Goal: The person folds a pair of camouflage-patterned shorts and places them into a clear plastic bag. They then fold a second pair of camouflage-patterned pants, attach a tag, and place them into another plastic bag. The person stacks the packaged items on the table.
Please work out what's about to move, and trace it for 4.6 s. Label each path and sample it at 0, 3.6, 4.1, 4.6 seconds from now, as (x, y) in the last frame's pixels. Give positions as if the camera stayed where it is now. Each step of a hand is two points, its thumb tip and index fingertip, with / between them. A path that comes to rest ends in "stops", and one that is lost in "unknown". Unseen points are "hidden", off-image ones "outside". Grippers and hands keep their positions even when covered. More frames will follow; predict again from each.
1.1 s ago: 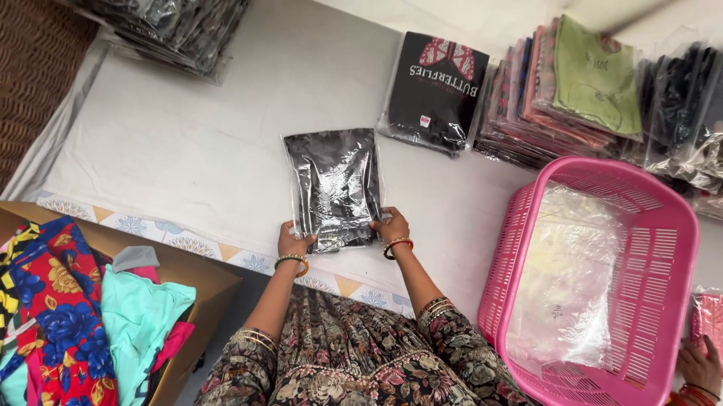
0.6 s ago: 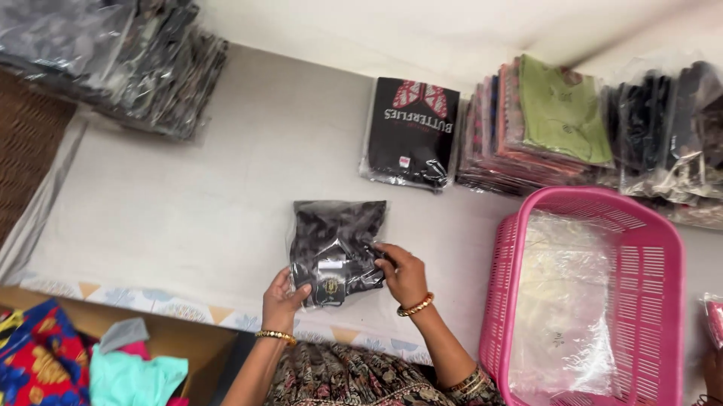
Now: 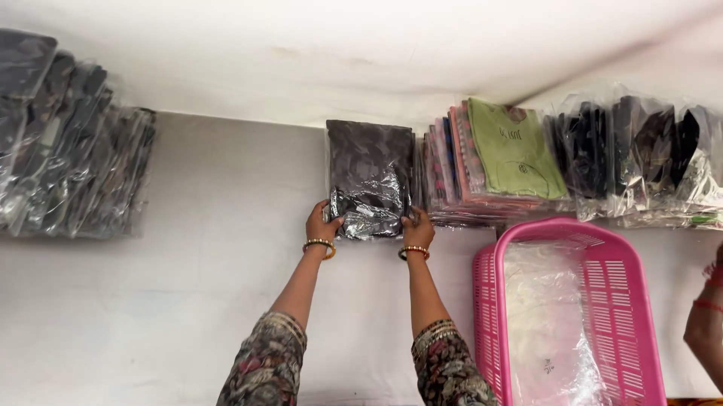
bagged dark grey camouflage shorts: (369, 178) (392, 183) stops
right hand: (403, 217)/(413, 206) (393, 369)/(391, 352) (397, 362)/(394, 350) (392, 359)/(393, 349)

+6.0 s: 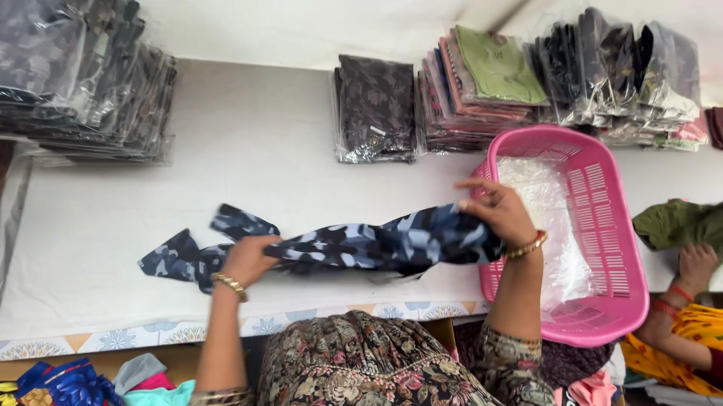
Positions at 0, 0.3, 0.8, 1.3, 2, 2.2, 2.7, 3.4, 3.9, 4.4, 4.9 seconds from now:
blue camouflage pants: (339, 246) (292, 233) (289, 222) (289, 226) (289, 227) (289, 227) (277, 230) (285, 231) (281, 232) (310, 234) (312, 232)
left hand: (276, 259)/(281, 242) (241, 223)/(226, 196) (327, 305)/(344, 284) (353, 291)/(364, 285) (382, 229)/(380, 224) (384, 227)/(380, 222) (329, 235)/(337, 221) (324, 255)/(341, 237) (324, 252)/(335, 233) (287, 216)/(295, 202) (290, 214)/(296, 206)
right hand: (459, 203)/(456, 186) (421, 173)/(429, 154) (401, 242)/(405, 227) (394, 223)/(401, 207) (385, 223)/(383, 215) (383, 232)/(382, 214) (428, 212)/(418, 208) (373, 261)/(367, 251) (377, 258)/(368, 245) (446, 232)/(440, 224) (449, 231)/(445, 222)

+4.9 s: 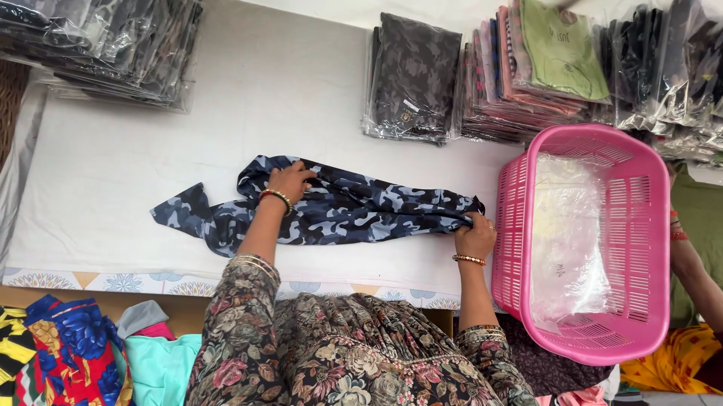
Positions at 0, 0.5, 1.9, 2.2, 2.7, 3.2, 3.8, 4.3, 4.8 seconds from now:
blue camouflage pants: (328, 206) (329, 214) (357, 198) (357, 199) (363, 181) (341, 149) (332, 195) (335, 199) (326, 197)
left hand: (307, 185)/(314, 177) (298, 187)/(297, 182) (334, 220)/(338, 215) (332, 232)/(331, 226) (289, 182)/(291, 177) (233, 174)/(237, 167) (303, 226)/(313, 217) (315, 194)/(311, 182) (367, 165)/(363, 159)
right hand: (469, 226)/(467, 216) (476, 223)/(474, 213) (534, 184)/(533, 169) (531, 184)/(531, 171) (520, 170)/(520, 159) (485, 188)/(481, 177) (421, 235)/(420, 215) (413, 234)/(428, 208) (416, 235)/(432, 208)

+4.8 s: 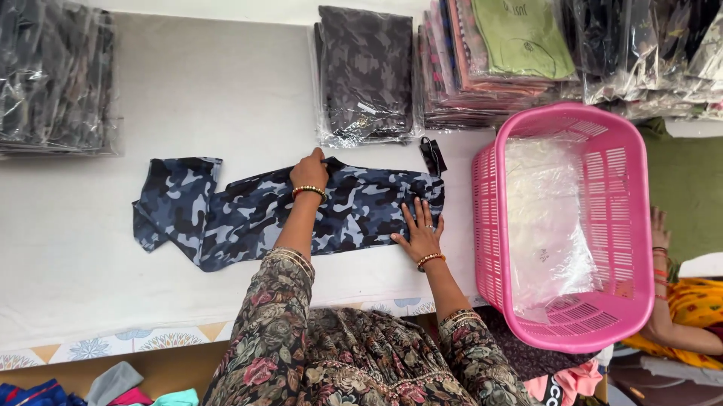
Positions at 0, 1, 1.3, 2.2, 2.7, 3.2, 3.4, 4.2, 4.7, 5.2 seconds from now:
blue camouflage pants: (288, 211) (291, 220) (292, 219) (287, 219) (265, 218) (270, 218) (269, 222) (269, 219) (256, 228) (256, 233)
left hand: (326, 168)/(322, 162) (329, 264)/(340, 250) (325, 266)/(336, 252) (165, 205)/(165, 221) (101, 238)/(81, 239) (144, 226)/(133, 219) (116, 238)/(120, 232) (104, 248)/(88, 233) (112, 257)/(95, 243) (355, 227)/(357, 206)
right hand: (389, 236)/(403, 203) (384, 253)/(382, 247) (382, 252)/(382, 248) (324, 262)/(327, 224) (323, 263)/(328, 225) (323, 263)/(330, 224) (321, 264)/(327, 225) (322, 263)/(327, 226) (322, 266)/(327, 228) (330, 272)/(338, 238)

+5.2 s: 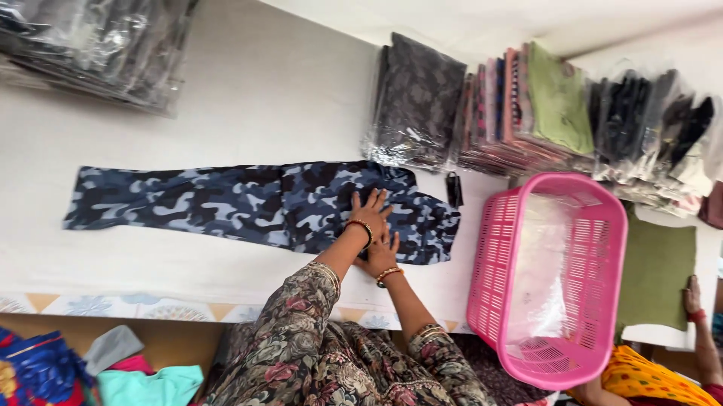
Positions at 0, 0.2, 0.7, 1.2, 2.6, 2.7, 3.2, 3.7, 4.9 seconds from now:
blue camouflage pants: (288, 206) (284, 207) (295, 208) (290, 204) (371, 219) (374, 219) (394, 228) (378, 217) (375, 226)
left hand: (387, 224)/(392, 205) (384, 212)/(385, 188) (157, 209)/(131, 208) (110, 192)/(79, 188) (390, 278)/(390, 259) (379, 276)/(379, 263) (393, 261)/(394, 248) (311, 237)/(302, 222) (271, 257)/(266, 245)
right hand: (349, 260)/(362, 230) (346, 261)/(358, 230) (354, 262)/(364, 222) (356, 260)/(365, 219) (426, 226)/(416, 223) (415, 226)/(409, 224) (416, 226)/(408, 226) (381, 229)/(386, 231) (348, 269)/(354, 238)

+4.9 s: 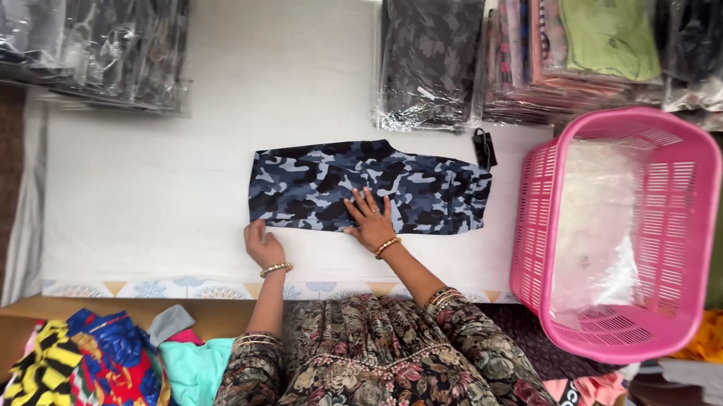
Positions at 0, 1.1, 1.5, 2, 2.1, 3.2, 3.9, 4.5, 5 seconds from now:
blue camouflage pants: (367, 186) (382, 189) (402, 187) (408, 187) (407, 186) (380, 190) stops
left hand: (270, 231)/(263, 220) (339, 194)/(332, 189) (409, 229)/(406, 213) (365, 226)/(365, 213) (363, 224)/(362, 213) (323, 234)/(341, 231) (373, 269)/(362, 286) (364, 237)/(354, 261) (368, 262)/(365, 276)
right hand: (343, 232)/(344, 200) (386, 224)/(384, 211) (424, 192)/(423, 195) (453, 190)/(480, 178) (452, 187)/(469, 178) (393, 270)/(381, 251) (381, 270)/(365, 261) (376, 238)/(380, 240) (377, 224)/(374, 210)

